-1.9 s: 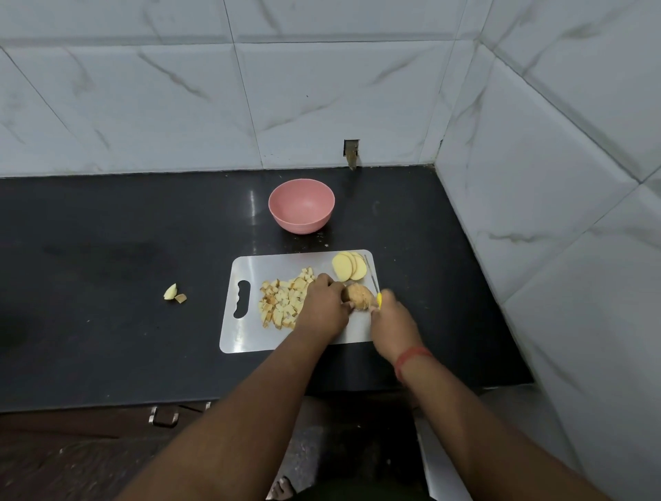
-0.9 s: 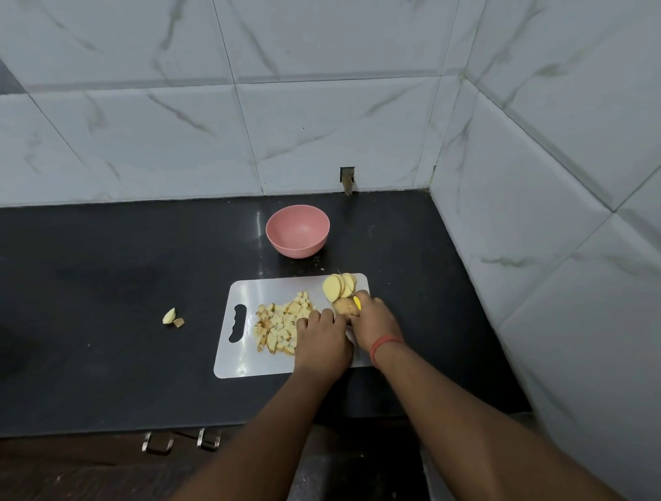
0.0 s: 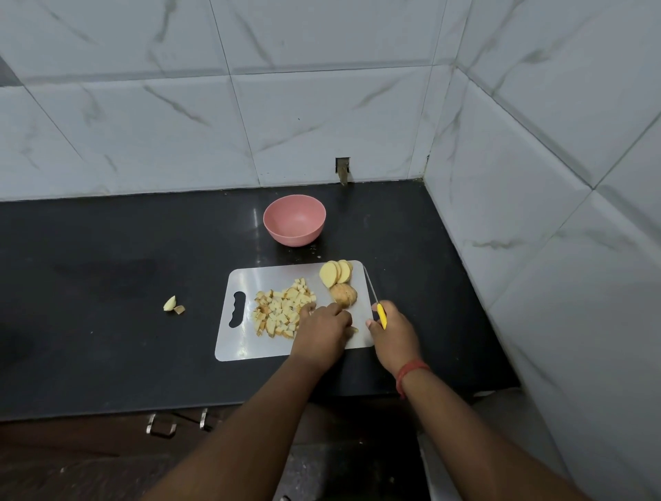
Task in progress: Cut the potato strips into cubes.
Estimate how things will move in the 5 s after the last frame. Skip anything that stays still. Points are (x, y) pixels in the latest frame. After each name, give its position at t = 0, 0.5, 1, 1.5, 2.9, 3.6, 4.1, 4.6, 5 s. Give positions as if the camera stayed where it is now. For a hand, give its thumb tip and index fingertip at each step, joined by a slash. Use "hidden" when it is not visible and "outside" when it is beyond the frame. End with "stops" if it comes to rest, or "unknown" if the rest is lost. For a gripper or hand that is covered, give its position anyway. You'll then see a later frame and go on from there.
yellow-handled knife: (378, 304) (374, 314) (377, 313) (377, 309) (367, 333) (362, 336) (361, 339) (377, 362) (387, 334)
left hand: (350, 325)/(348, 320) (355, 323)/(339, 327) (344, 317)/(342, 318) (353, 318)/(349, 307) (351, 319)/(349, 312) (352, 317)/(349, 311) (352, 317)/(350, 313) (352, 315)/(349, 309) (349, 318)/(359, 311)
right hand: (371, 318)/(374, 304) (370, 325)/(375, 313) (372, 324)/(375, 316) (371, 321)/(374, 311) (370, 350)/(370, 344) (371, 356)/(369, 346) (368, 364)/(370, 351) (382, 382)/(383, 379) (386, 348)/(388, 352)

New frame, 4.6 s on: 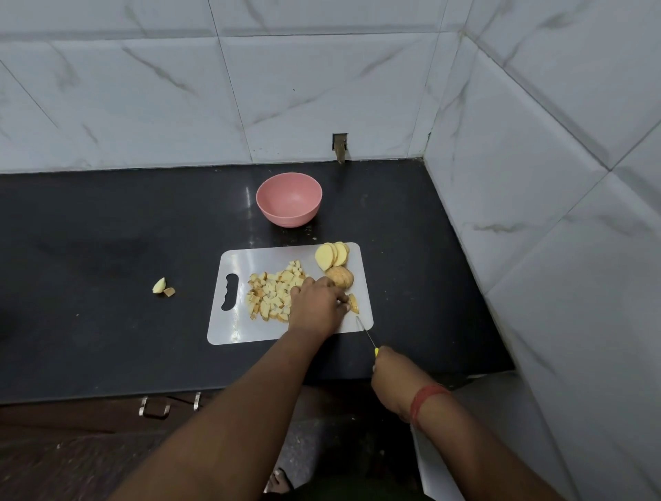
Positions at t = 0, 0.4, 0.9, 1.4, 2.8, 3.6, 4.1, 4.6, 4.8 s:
yellow-handled knife: (374, 346) (384, 319) (375, 322) (366, 321) (355, 322) (357, 326) (351, 324) (364, 329) (368, 316)
left hand: (348, 299)/(345, 293) (345, 301)/(356, 295) (349, 299)/(342, 294) (345, 304)/(340, 293) (339, 304)/(336, 298) (337, 299)/(335, 296) (334, 295)/(336, 298) (333, 295)/(335, 290) (342, 309)/(340, 301)
right hand: (379, 367)/(379, 363) (383, 333)/(385, 336) (375, 335)/(377, 338) (367, 336)/(368, 337) (359, 345)/(360, 336) (364, 351)/(363, 342) (358, 351)/(361, 335) (365, 348)/(367, 350) (368, 330)/(368, 334)

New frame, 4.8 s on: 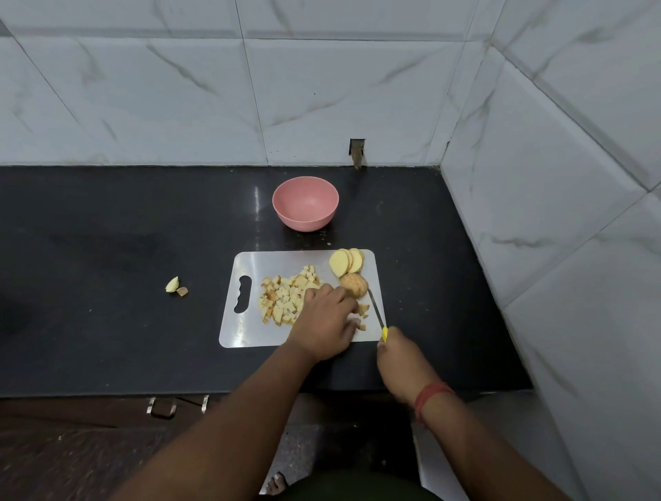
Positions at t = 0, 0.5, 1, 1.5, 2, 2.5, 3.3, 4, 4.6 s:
yellow-handled knife: (383, 326) (384, 326) (376, 347) (378, 354) (405, 320) (389, 314) (383, 302) stops
left hand: (357, 318)/(354, 310) (357, 314)/(354, 315) (356, 310)/(354, 311) (358, 311)/(355, 310) (364, 323)/(374, 311) (324, 305)/(328, 298) (355, 293)/(331, 281) (352, 291)/(343, 284) (346, 292)/(345, 285)
right hand: (383, 340)/(383, 345) (383, 338)/(384, 343) (383, 365)/(381, 364) (389, 381)/(385, 371) (401, 332)/(403, 343) (387, 326)/(388, 334) (380, 313)/(382, 321) stops

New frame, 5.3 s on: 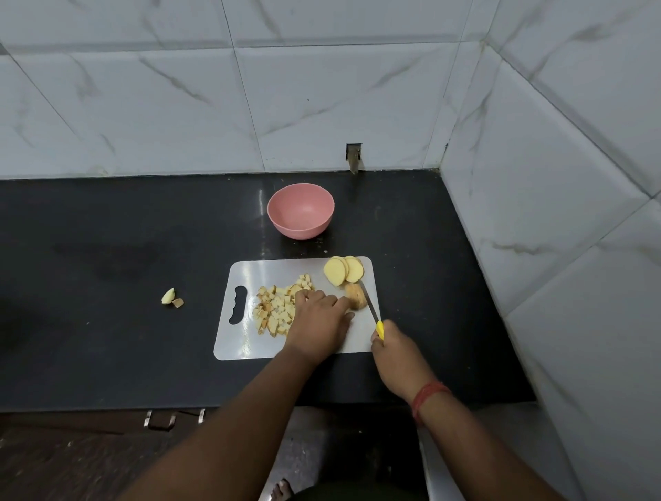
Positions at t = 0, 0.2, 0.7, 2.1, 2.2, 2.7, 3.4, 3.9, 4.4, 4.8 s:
yellow-handled knife: (378, 321) (375, 325) (371, 339) (351, 334) (353, 340) (371, 363) (351, 339) (359, 351) (376, 358) (381, 349)
left hand: (348, 310)/(343, 309) (341, 307)/(340, 314) (339, 328)/(336, 316) (347, 326)/(335, 313) (347, 326)/(335, 314) (345, 324)/(335, 314) (345, 325)/(333, 319) (344, 322)/(333, 319) (339, 325)/(344, 305) (342, 327)/(334, 325)
right hand: (374, 333)/(377, 339) (374, 336)/(376, 344) (369, 352)/(371, 357) (331, 359)/(344, 366) (353, 388)/(360, 396) (379, 386)/(377, 384) (358, 363)/(354, 354) (366, 397)/(374, 405) (392, 388)/(387, 376) (391, 372)/(388, 364)

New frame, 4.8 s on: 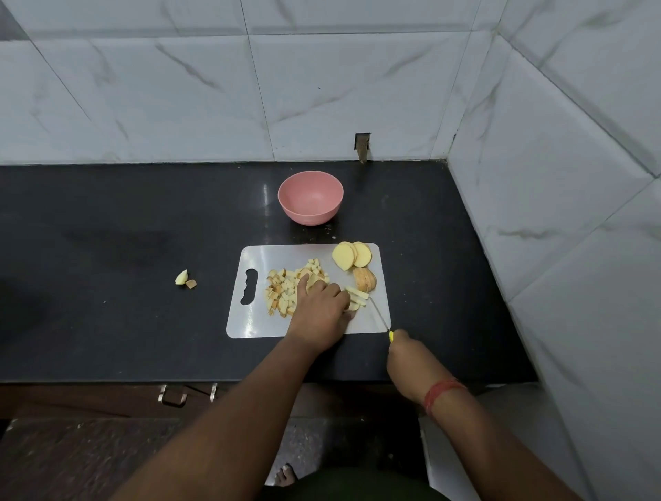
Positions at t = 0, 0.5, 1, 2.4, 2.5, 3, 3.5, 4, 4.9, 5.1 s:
yellow-handled knife: (388, 330) (372, 333) (376, 339) (367, 342) (373, 347) (390, 312) (387, 311) (380, 326) (377, 335) (369, 328)
left hand: (351, 309)/(342, 306) (350, 307)/(346, 310) (348, 309)/(343, 304) (336, 308)/(334, 310) (334, 308)/(331, 309) (359, 319)/(363, 316) (337, 308)/(341, 299) (347, 304)/(344, 301) (348, 302)/(343, 302) (343, 305)/(339, 303)
right hand: (398, 351)/(395, 344) (378, 353)/(378, 347) (383, 361)/(381, 358) (373, 366)/(373, 357) (379, 365)/(379, 360) (386, 322)/(388, 333) (385, 320)/(385, 329) (380, 339)/(383, 342) (385, 357)/(382, 354) (379, 349)/(376, 345)

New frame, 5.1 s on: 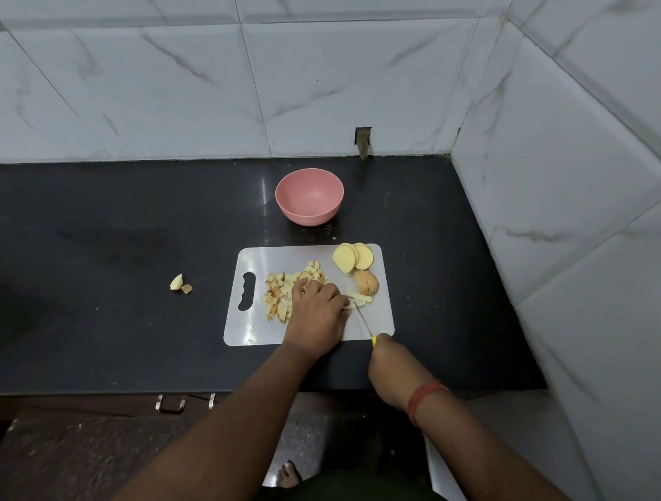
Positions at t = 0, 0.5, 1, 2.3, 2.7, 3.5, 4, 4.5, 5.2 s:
yellow-handled knife: (372, 335) (380, 345) (366, 336) (393, 316) (394, 309) (395, 321) (383, 330) (388, 343) (381, 343)
left hand: (345, 310)/(340, 308) (345, 308)/(341, 310) (342, 308)/(338, 310) (352, 309)/(351, 307) (359, 305)/(366, 299) (355, 301)/(354, 296) (359, 300)/(357, 299) (356, 304)/(351, 304) (354, 303)/(348, 305)
right hand: (382, 357)/(379, 353) (387, 367)/(385, 360) (376, 363)/(372, 355) (391, 327)/(393, 336) (390, 320)/(393, 329) (393, 331)/(394, 341) (387, 349)/(388, 346) (396, 364)/(393, 363) (387, 363)/(387, 356)

